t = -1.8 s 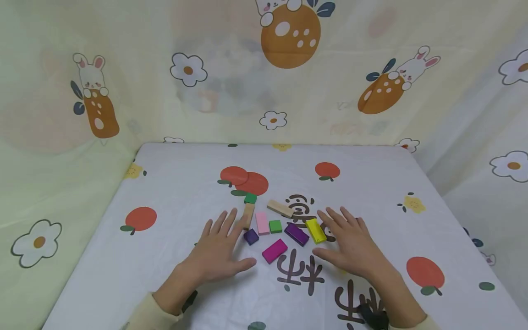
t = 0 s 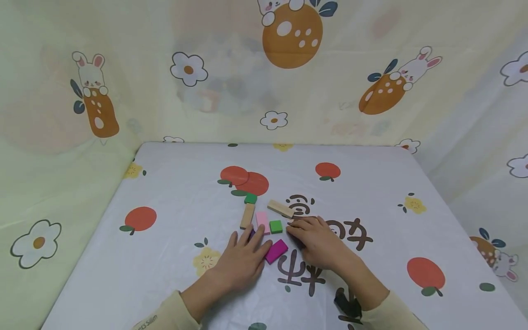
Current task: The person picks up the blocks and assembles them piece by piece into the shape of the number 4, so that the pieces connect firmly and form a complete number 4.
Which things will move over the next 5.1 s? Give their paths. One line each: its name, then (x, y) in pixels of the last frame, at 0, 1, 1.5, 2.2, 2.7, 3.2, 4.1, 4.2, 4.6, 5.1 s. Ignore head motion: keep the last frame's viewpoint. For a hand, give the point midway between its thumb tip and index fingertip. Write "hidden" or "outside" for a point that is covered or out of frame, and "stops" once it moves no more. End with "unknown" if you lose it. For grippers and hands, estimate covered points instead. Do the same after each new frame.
long purple block: (295, 239) (297, 257) (294, 272) (287, 282) (286, 282) (285, 281) (287, 286) stops
right hand: (301, 234) (299, 254) (296, 267) (288, 279) (288, 279) (289, 273) (280, 246) (277, 248) (276, 252) (283, 244)

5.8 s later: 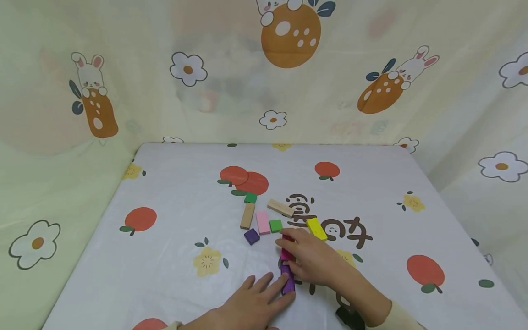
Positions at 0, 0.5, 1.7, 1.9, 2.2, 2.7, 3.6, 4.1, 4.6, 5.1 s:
left hand: (300, 310) (299, 310) (298, 307) (299, 302) (298, 294) stops
right hand: (289, 251) (287, 255) (288, 258) (288, 257) (289, 253) (286, 235) (280, 227) (282, 226) (286, 226) (289, 230)

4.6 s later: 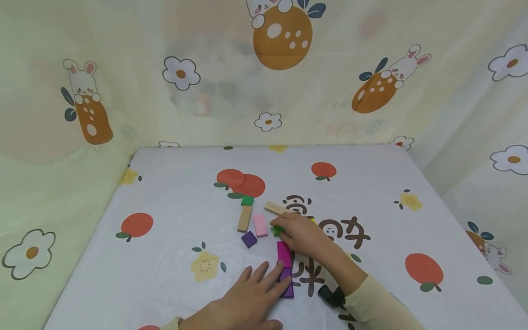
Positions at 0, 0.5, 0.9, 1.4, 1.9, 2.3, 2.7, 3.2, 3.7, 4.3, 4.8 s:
yellow block: (314, 222) (314, 222) (314, 222) (314, 222) (314, 222) (314, 222) (314, 222) (311, 224) (308, 227) (306, 228) (297, 233)
right hand: (283, 228) (286, 231) (286, 234) (287, 237) (286, 237) (286, 237) (286, 237) (294, 228) (312, 221) (311, 222) (301, 228)

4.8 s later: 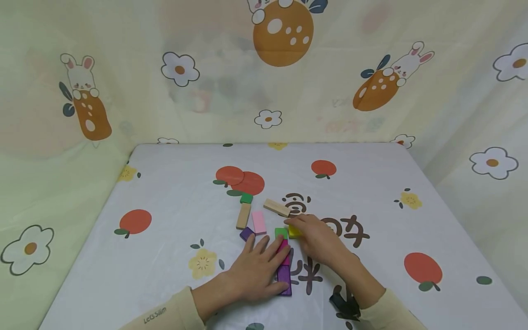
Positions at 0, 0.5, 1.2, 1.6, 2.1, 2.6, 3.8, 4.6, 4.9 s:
light pink block: (259, 222) (259, 222) (259, 222) (259, 222) (259, 222) hidden (265, 231) (267, 226) (272, 231)
right hand: (300, 227) (296, 232) (296, 233) (294, 234) (297, 236) (288, 255) stops

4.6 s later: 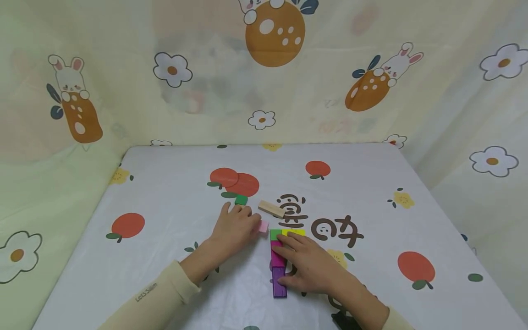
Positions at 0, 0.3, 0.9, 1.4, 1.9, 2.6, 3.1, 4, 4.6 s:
left hand: (266, 225) (271, 232) (267, 232) (269, 233) (269, 233) (276, 238) (285, 252) stops

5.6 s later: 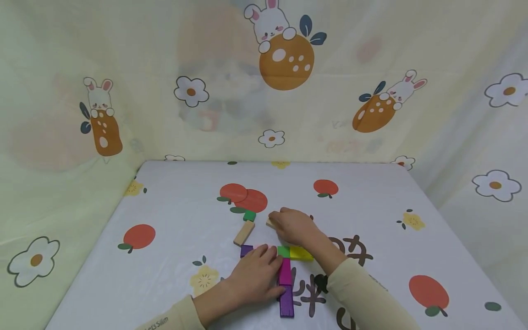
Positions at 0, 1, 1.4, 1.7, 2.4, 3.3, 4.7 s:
plain wooden block: (272, 224) (278, 226) (277, 227) (278, 225) (280, 229) stops

